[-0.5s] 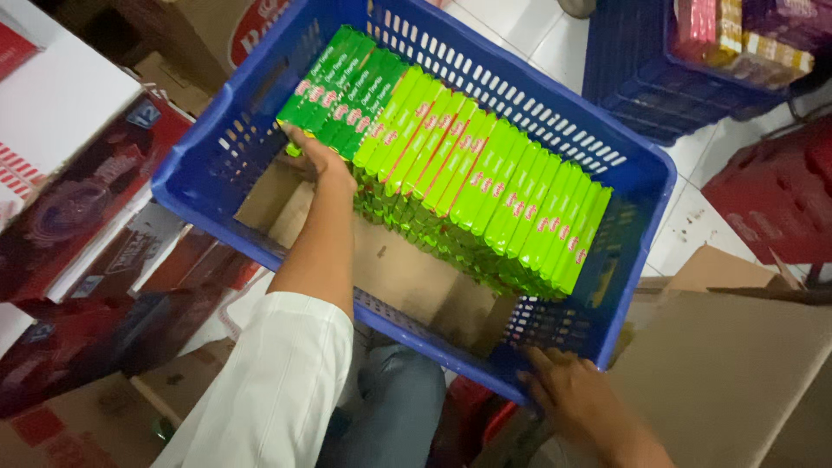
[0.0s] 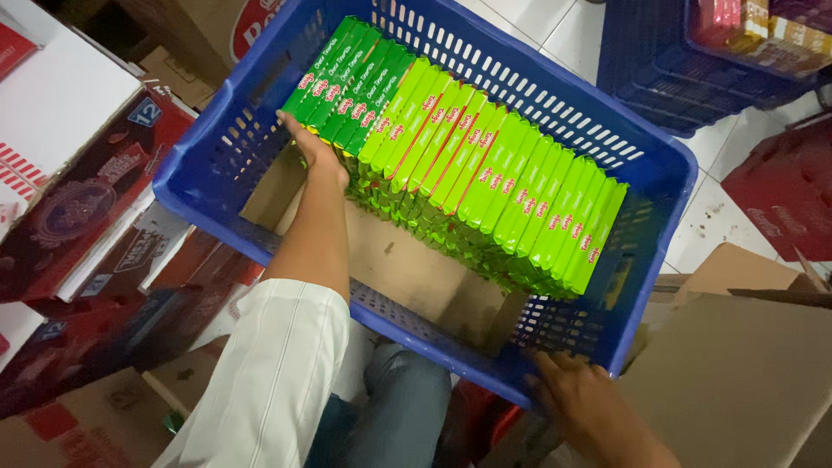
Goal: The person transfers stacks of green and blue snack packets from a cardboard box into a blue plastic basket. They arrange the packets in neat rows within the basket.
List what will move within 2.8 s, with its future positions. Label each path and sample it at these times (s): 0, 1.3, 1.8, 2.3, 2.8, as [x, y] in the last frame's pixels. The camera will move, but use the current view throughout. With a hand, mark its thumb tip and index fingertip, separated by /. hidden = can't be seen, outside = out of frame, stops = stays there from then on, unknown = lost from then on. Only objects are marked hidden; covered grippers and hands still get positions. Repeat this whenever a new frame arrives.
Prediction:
left hand: [279, 117]/[294, 133] [482, 200]/[451, 145] [659, 435]/[663, 370] [665, 436]/[672, 365] [666, 436]/[671, 365]
right hand: [530, 383]/[524, 355] [663, 431]/[657, 394] outside outside [737, 427]/[763, 394]

